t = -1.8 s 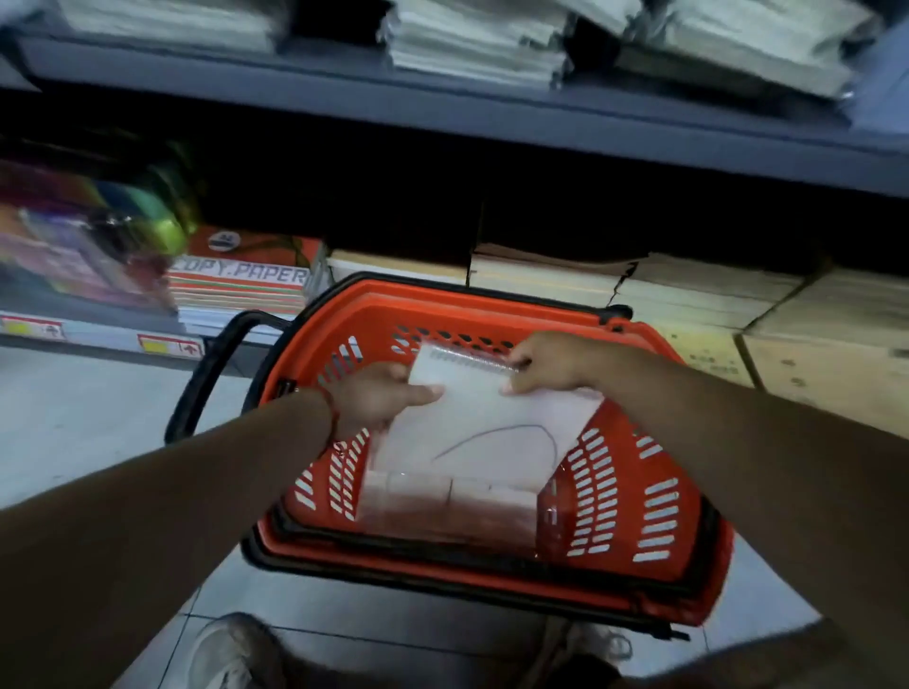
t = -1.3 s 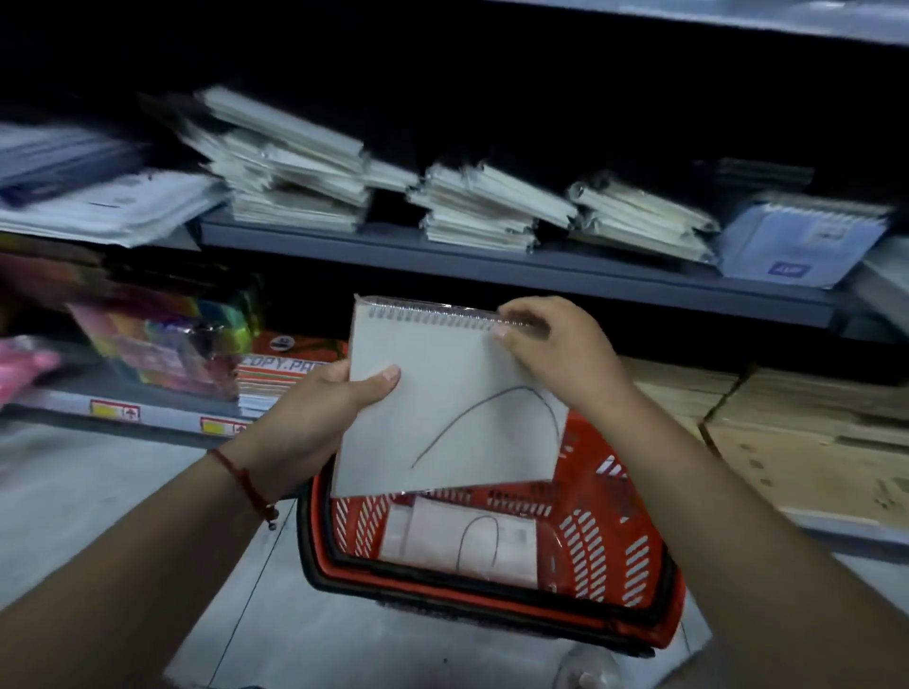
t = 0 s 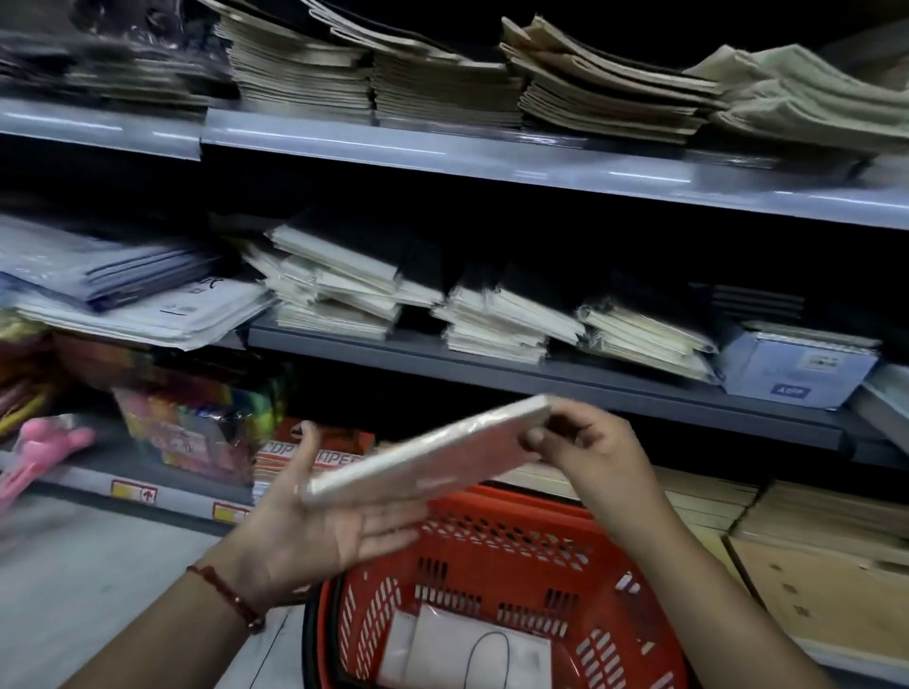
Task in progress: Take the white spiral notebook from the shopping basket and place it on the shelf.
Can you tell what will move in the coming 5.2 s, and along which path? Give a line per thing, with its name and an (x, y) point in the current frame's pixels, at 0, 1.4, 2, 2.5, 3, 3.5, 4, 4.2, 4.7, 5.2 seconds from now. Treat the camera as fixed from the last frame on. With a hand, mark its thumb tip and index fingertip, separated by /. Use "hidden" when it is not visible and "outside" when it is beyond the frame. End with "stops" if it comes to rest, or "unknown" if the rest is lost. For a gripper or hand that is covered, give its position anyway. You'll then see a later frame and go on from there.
white spiral notebook with yellow sticker: (429, 455) (328, 239) (326, 248) stops
white spiral notebook: (480, 654) (480, 654) (480, 654) (480, 654) (480, 654) (486, 659) (486, 616) (469, 583) (448, 489) (450, 454)
left hand: (328, 423)/(407, 487) (281, 256)/(285, 251) (286, 220)/(269, 217) (348, 400)/(348, 385) (426, 646)/(408, 630) (448, 664)/(418, 672) (463, 607)/(453, 607) (431, 554)/(426, 556) (352, 475)/(369, 472) (352, 428)/(390, 466)
right hand: (523, 431)/(514, 414) (382, 252)/(381, 248) (358, 268)/(370, 248) (404, 393)/(392, 385) (526, 674)/(528, 663) outside (503, 651)/(507, 656) (522, 609)/(535, 602) (532, 514)/(518, 498) (522, 476)/(509, 472)

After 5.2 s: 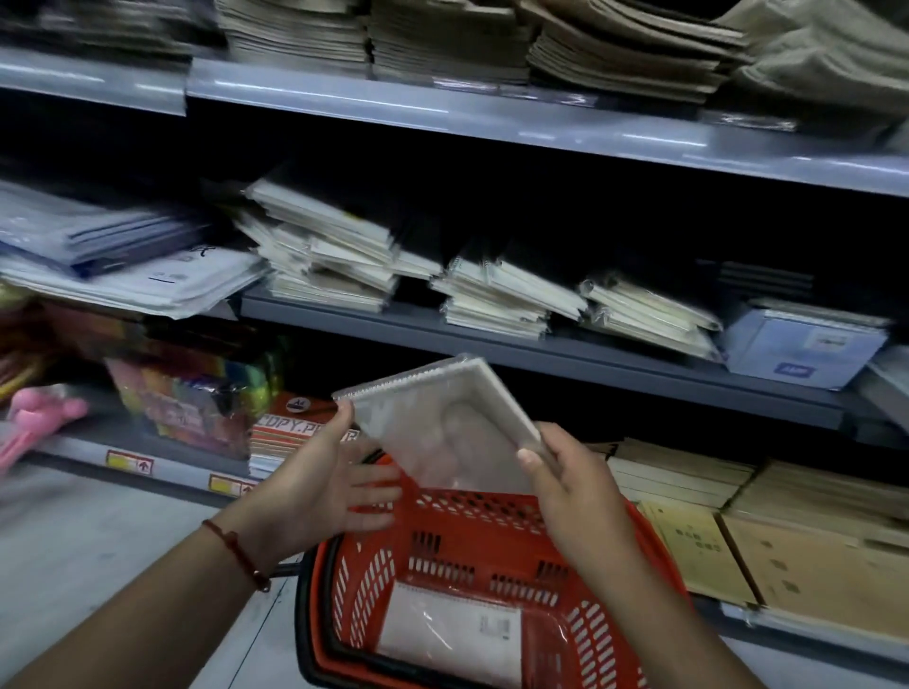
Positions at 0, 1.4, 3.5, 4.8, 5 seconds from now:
white spiral notebook: (447, 426) (333, 228) hidden hidden (316, 203)
white spiral notebook: (452, 635) hidden (453, 629) (460, 537) (462, 494)
left hand: (347, 399)/(386, 439) (263, 270)/(278, 260) (415, 625)/(397, 606) (409, 497)/(401, 506) (397, 447)/(387, 464)
right hand: (521, 450)/(508, 447) (399, 248)/(390, 231) (502, 651)/(519, 636) (515, 523)/(525, 530) (533, 459)/(535, 467)

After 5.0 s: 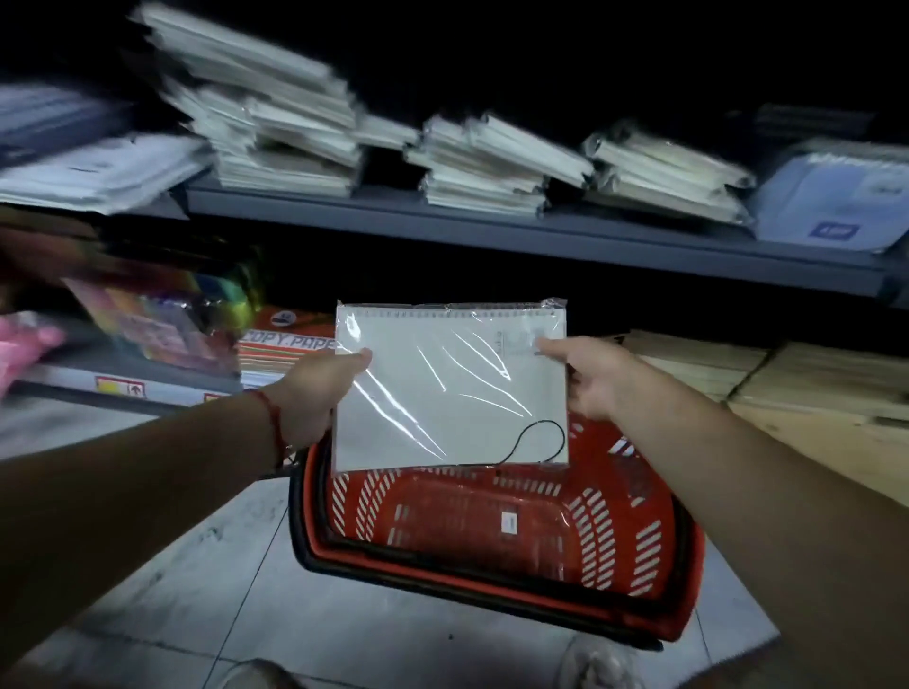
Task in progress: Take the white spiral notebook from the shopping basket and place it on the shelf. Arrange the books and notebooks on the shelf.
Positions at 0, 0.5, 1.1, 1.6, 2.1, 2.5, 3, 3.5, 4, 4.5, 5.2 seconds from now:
white spiral notebook: (452, 385) (452, 300) (372, 280) (297, 257) (274, 130) (252, 4) (250, 38) (246, 34) outside hidden hidden
left hand: (379, 343)/(373, 364) (345, 308)/(346, 329) (335, 333)/(370, 307) (241, 321)/(263, 292) (223, 248)/(218, 186) outside outside/(180, 13) outside outside unknown
right hand: (531, 349)/(533, 356) (547, 240)/(562, 264) (373, 408)/(361, 353) (389, 355)/(430, 248) (390, 201)/(373, 121) (329, 27)/(329, 13) (279, 52)/(316, 67) (305, 46)/(332, 67) outside unknown

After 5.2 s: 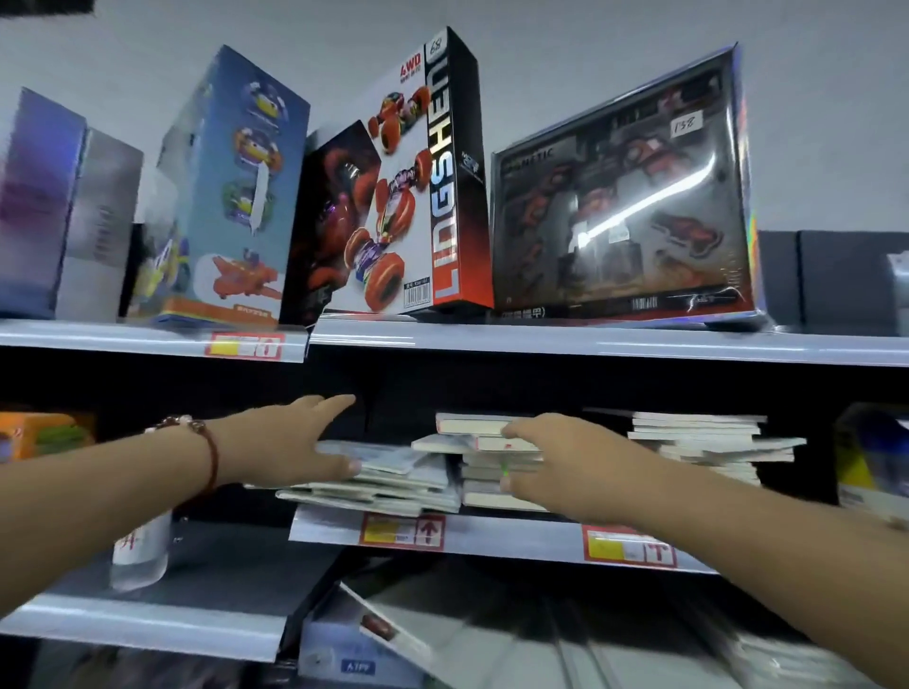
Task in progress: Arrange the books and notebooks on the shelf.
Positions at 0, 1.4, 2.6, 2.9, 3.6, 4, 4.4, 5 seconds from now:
stack of thin blue-covered notebooks: (376, 479) (364, 475) (349, 474) (354, 470) (356, 469) (354, 468) (350, 465) (361, 467)
left hand: (366, 469)/(358, 392) (320, 486)/(325, 445) (312, 500)/(303, 429) (330, 489)/(310, 433) (302, 482)/(284, 430) (278, 464)/(281, 465) (328, 465)/(328, 456) (330, 492)/(337, 476)
right hand: (496, 475)/(496, 425) (415, 497)/(417, 476) (404, 510)/(400, 451) (415, 497)/(410, 452) (420, 493)/(427, 480) (433, 480)/(434, 474) (419, 473)/(420, 463) (446, 489)/(443, 477)

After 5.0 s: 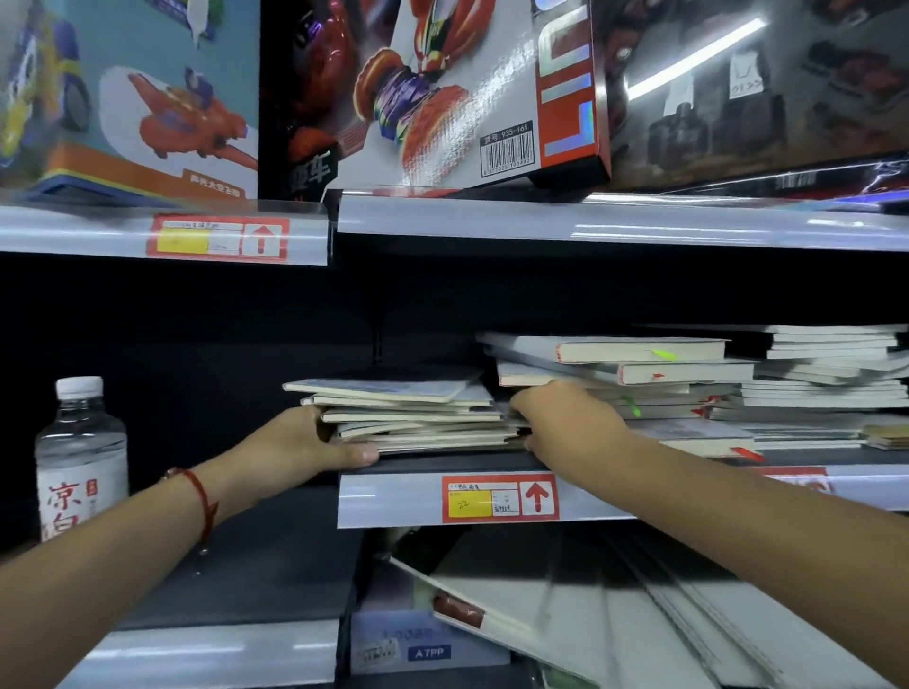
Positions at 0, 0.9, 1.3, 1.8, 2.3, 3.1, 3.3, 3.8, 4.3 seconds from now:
stack of thin blue-covered notebooks: (412, 415) (409, 415) (389, 415) (406, 414) (417, 415) stops
left hand: (385, 456)/(377, 429) (388, 446)/(389, 425) (350, 439)/(346, 409) (355, 397)/(323, 367) (365, 379)/(342, 363) (391, 453)/(389, 407) (390, 447)/(386, 403) (384, 446)/(387, 416) (386, 444)/(392, 423)
right hand: (534, 436)/(523, 421) (505, 432)/(510, 420) (490, 440)/(503, 434) (476, 404)/(494, 424) (462, 391)/(488, 413) (478, 446)/(489, 431) (481, 445)/(502, 432) (475, 419)/(483, 421) (508, 428)/(500, 424)

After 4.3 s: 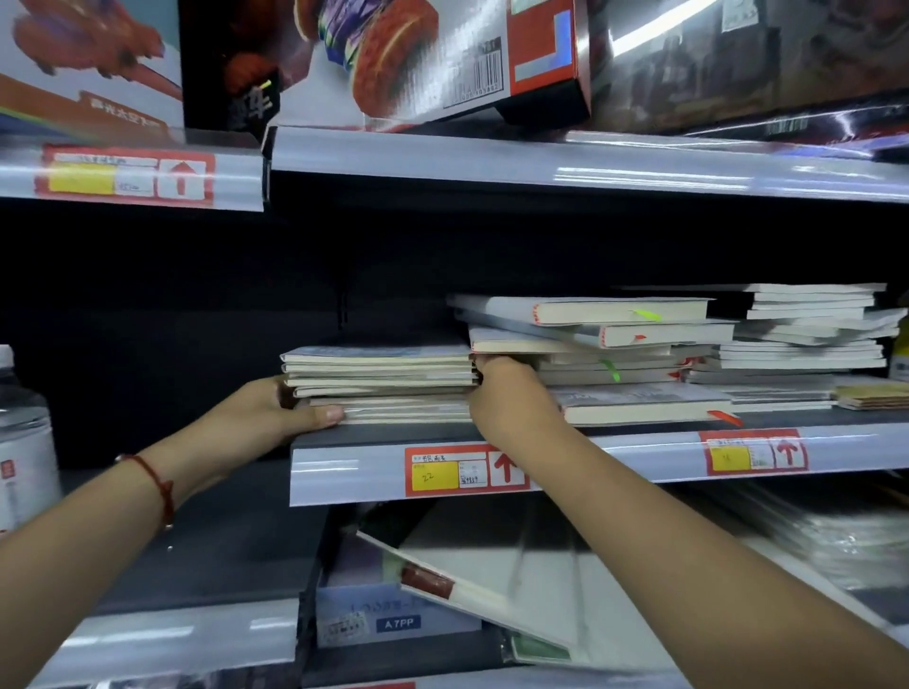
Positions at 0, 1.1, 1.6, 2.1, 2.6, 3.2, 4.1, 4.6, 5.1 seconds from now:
stack of thick books with ribbon bookmarks: (608, 358) (608, 358) (608, 358) (608, 358) (634, 357) (624, 356) (598, 356) (618, 357) (602, 360)
left hand: (346, 413)/(354, 391) (341, 399)/(340, 368) (348, 412)/(346, 386) (332, 377)/(277, 326) (607, 329)/(469, 270) (639, 328)/(501, 276) (556, 320)/(501, 266) (608, 355)/(530, 250) (547, 361)/(512, 276)
right hand: (478, 394)/(470, 390) (449, 387)/(458, 372) (454, 410)/(469, 397) (464, 414)/(459, 390) (743, 330)/(756, 293) (690, 304)/(712, 278) (659, 309)/(676, 270) (693, 369)/(699, 273) (720, 358)/(705, 289)

